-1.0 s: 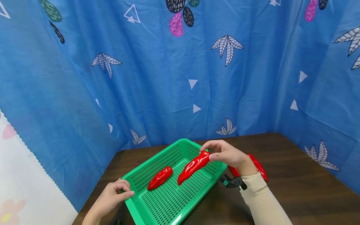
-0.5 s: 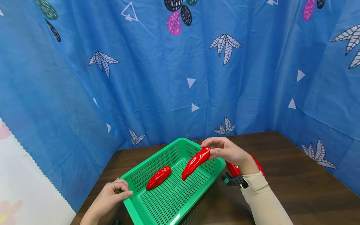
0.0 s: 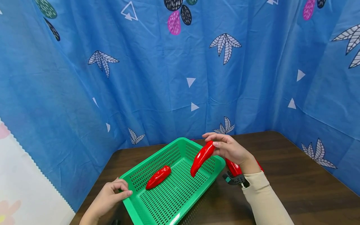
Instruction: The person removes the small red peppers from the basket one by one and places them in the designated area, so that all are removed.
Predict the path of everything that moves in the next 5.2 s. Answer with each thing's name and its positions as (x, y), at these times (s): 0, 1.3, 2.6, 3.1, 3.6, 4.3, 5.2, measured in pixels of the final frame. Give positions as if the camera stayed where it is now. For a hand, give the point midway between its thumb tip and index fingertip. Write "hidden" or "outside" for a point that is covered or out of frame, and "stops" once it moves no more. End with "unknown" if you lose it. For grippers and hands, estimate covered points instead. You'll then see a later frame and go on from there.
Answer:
red pepper: (202, 157) (211, 151) (225, 147) (231, 145) (230, 153) (236, 166) (252, 193)
right hand: (210, 145) (216, 137) (229, 129) (233, 129) (228, 137) (231, 149) (242, 175)

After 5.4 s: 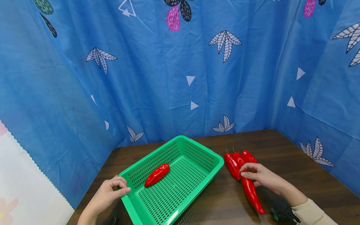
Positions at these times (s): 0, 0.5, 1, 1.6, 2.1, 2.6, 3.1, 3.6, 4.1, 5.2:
red pepper: (251, 193) (252, 199) (253, 198) (254, 199) (248, 200) (248, 200) (252, 200) (251, 205) stops
right hand: (242, 176) (242, 181) (242, 182) (242, 183) (242, 184) (243, 185) (246, 185) (246, 176) (224, 166) (177, 157)

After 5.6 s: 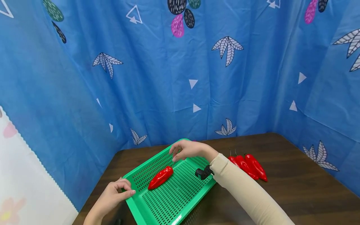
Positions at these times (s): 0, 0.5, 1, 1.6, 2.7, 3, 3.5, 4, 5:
right hand: (170, 160) (166, 163) (165, 166) (164, 171) (168, 176) (168, 177) (170, 177) (170, 176) (165, 167)

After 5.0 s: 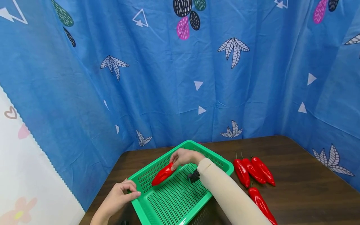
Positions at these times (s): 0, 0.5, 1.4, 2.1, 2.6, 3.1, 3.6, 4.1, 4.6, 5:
red pepper: (163, 174) (163, 170) (161, 171) (164, 170) (170, 169) (181, 166) (190, 172) (202, 175) (216, 182) (226, 185)
right hand: (169, 169) (169, 164) (161, 157) (165, 153) (171, 155) (182, 151) (191, 154) (203, 157) (214, 162) (225, 165)

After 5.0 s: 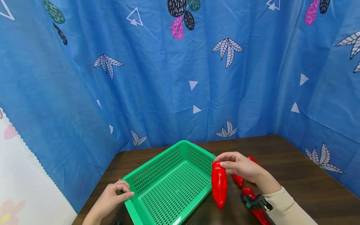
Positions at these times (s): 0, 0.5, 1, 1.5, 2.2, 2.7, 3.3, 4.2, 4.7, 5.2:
red pepper: (219, 184) (233, 189) (249, 188) (261, 190) (269, 200) (272, 205) (271, 206) (270, 207) (270, 207) hidden
right hand: (218, 164) (229, 169) (245, 169) (254, 172) (261, 182) (263, 187) (262, 189) unknown

